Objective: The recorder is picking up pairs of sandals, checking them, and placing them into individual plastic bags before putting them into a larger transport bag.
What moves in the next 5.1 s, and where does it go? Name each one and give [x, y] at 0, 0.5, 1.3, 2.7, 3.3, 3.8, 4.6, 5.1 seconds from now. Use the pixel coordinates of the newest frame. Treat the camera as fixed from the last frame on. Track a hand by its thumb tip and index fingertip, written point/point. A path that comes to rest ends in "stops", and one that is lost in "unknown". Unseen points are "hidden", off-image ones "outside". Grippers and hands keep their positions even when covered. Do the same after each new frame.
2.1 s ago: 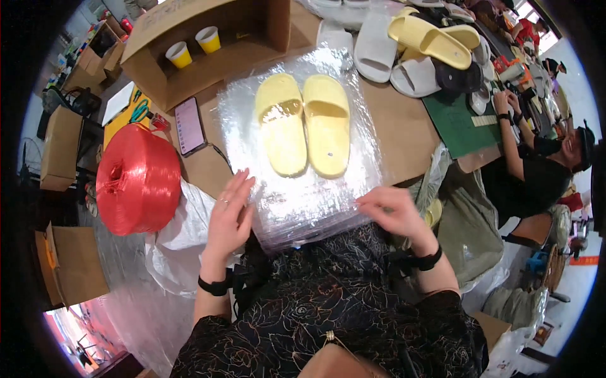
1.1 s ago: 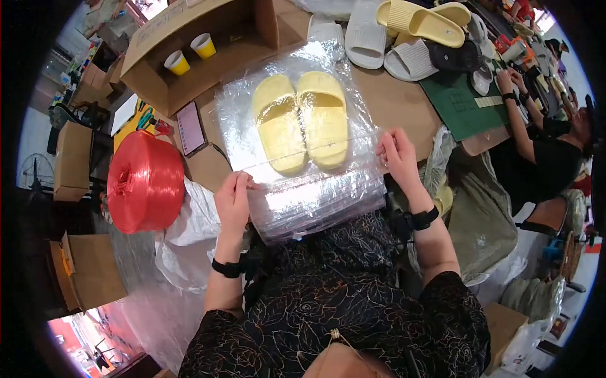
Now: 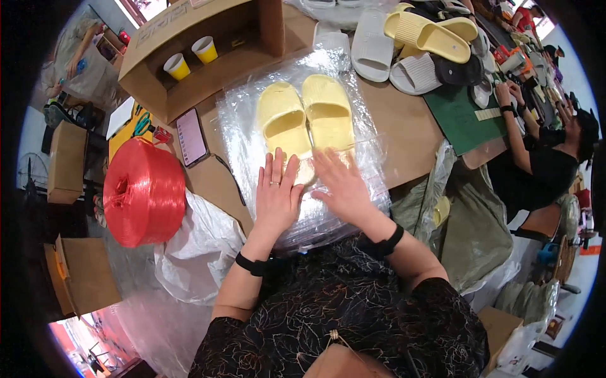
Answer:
pair of yellow sandals: [306, 126] [306, 126] [306, 126] [299, 119] [467, 201] [456, 220] stops
clear plastic bag: [305, 125] [301, 124] [299, 126] [307, 120] [468, 198] [454, 218] stops
yellow sandal: [428, 37] [428, 37] [428, 37] [428, 37] [428, 37] [428, 37] outside [338, 143]
yellow sandal: [455, 28] [455, 28] [455, 28] [455, 28] [455, 28] [455, 28] [455, 28] [379, 52]
left hand: [300, 185]/[295, 157] [299, 185]/[295, 158] [302, 185]/[297, 158] [297, 193]/[264, 159] [295, 194]/[272, 164] [301, 193]/[278, 163] [304, 195]/[279, 165] [306, 189]/[281, 159]
right hand: [318, 188]/[320, 155] [352, 165]/[365, 135] [351, 157]/[365, 130] [301, 114]/[308, 118] [464, 201]/[459, 203] [467, 155]/[473, 150] outside/[451, 1] [387, 42]/[387, 58]

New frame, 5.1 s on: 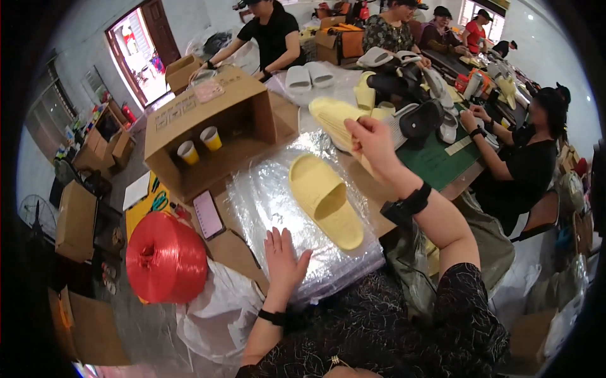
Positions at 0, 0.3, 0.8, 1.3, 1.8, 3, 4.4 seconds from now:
yellow sandal: [326, 200] [326, 200] [325, 208] [377, 220] [367, 239] [334, 264] [285, 203]
yellow sandal: [345, 130] [350, 184] [348, 181] [392, 196] [382, 209] [355, 231] [318, 194]
left hand: [309, 253]/[284, 231] [308, 252]/[285, 231] [309, 253]/[287, 232] [303, 263]/[293, 231] [299, 257]/[297, 240] [316, 248]/[322, 238] [276, 279]/[279, 275]
right hand: [348, 122]/[351, 134] [338, 180]/[343, 185] [336, 194]/[342, 191] [390, 212]/[391, 209] [374, 235]/[374, 224] [339, 246]/[348, 242] [372, 238]/[367, 235]

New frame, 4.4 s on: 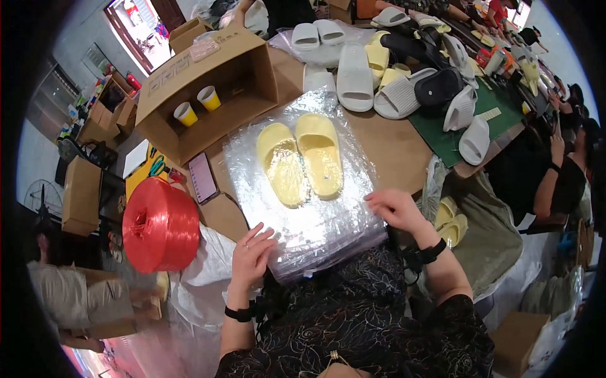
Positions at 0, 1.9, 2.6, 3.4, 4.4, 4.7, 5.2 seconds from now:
yellow sandal: [282, 163] [282, 163] [282, 163] [285, 166] [325, 167] [459, 187] [447, 216]
yellow sandal: [319, 155] [319, 155] [319, 155] [319, 150] [362, 159] [475, 178] [464, 230]
clear plastic bag: [303, 175] [308, 161] [308, 159] [304, 158] [342, 163] [462, 186] [455, 224]
left hand: [271, 246]/[274, 241] [296, 215]/[291, 193] [296, 216]/[290, 193] [301, 217]/[287, 190] [307, 219]/[278, 192] stops
right hand: [376, 208]/[371, 204] [352, 191]/[361, 168] [323, 201]/[332, 172] [298, 161]/[315, 161] [343, 156]/[349, 164] [470, 187]/[463, 193] [447, 225]/[449, 230]

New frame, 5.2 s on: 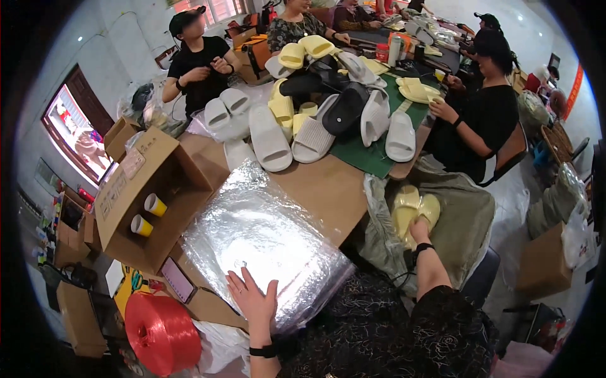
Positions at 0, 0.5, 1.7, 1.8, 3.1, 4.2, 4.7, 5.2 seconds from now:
yellow sandal: [406, 212] [394, 202] stops
yellow sandal: [428, 215] [413, 210] stops
clear plastic bag: [417, 215] [404, 208] stops
light grey sandal: [401, 136] [393, 135] [279, 223] [279, 223] [262, 266] [330, 216] [341, 223] [337, 245]
light grey sandal: [374, 117] [374, 117] [272, 179] [268, 178] [266, 227] [350, 188] [354, 198] [341, 201]
left hand: [274, 283]/[242, 269] [271, 283]/[239, 269] [276, 277]/[241, 265] [276, 277]/[242, 265] [273, 280]/[253, 267] [273, 286]/[242, 265] [278, 295]/[268, 279] [266, 275]/[265, 274]
right hand: [411, 219]/[416, 222] [391, 125]/[399, 113] [276, 194]/[274, 176] [273, 192]/[269, 172] [264, 254]/[264, 239] [343, 207]/[349, 205] [353, 216]/[351, 209] [353, 237]/[346, 223]

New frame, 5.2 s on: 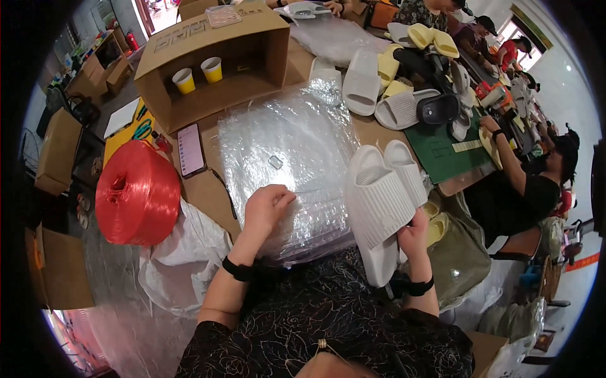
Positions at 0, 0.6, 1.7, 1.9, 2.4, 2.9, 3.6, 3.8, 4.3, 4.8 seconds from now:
light grey sandal: [375, 214] [333, 246] [328, 236] [304, 198] [278, 143] [278, 150] stops
light grey sandal: [406, 180] [362, 205] [360, 195] [345, 175] [320, 136] [316, 143] stops
clear plastic bag: [289, 172] [294, 155] [299, 156] [300, 154] [307, 151] [298, 162] [308, 149] [311, 145] [321, 144] [313, 146]
left hand: [289, 197]/[287, 196] [292, 186]/[293, 179] [307, 204]/[316, 191] [310, 210]/[322, 195] [293, 225]/[307, 208] [235, 212]/[241, 219] [240, 203]/[248, 203] [241, 200]/[244, 196] [261, 209]/[252, 181] [284, 212]/[277, 180]
right hand: [393, 216]/[396, 200] [359, 241]/[358, 222] [338, 221]/[347, 215] [319, 191]/[326, 185] [290, 137]/[301, 133] [382, 217]/[377, 223] [362, 163]/[356, 165] [369, 157]/[363, 156] [344, 181]/[352, 158] [312, 194]/[332, 164]

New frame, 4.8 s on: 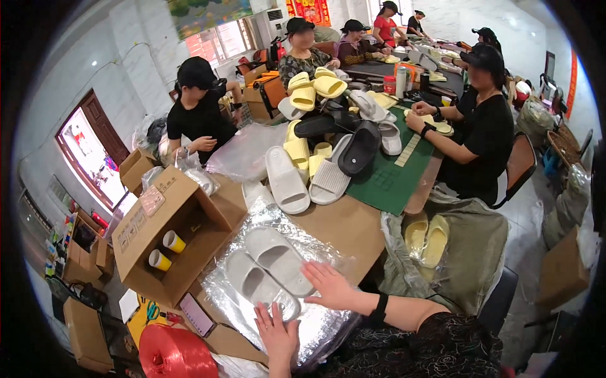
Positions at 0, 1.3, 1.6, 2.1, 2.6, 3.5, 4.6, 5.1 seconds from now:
light grey sandal: [260, 284] [260, 284] [260, 284] [256, 283] [264, 282] [285, 239] [433, 251] [433, 234]
light grey sandal: [281, 261] [281, 261] [275, 254] [269, 250] [280, 251] [307, 233] [445, 246] [439, 231]
clear plastic bag: [275, 272] [260, 280] [259, 279] [262, 271] [276, 268] [301, 246] [437, 252] [436, 234]
left hand: [296, 323]/[274, 304] [303, 316]/[282, 300] [304, 316]/[280, 298] [306, 320]/[264, 306] [299, 321]/[254, 306] stops
right hand: [306, 299]/[306, 267] [326, 273]/[323, 253] [273, 274]/[283, 259] [260, 269]/[271, 259] [267, 264]/[272, 260] [321, 247]/[319, 247] [443, 266]/[448, 265] [351, 189]/[349, 178]

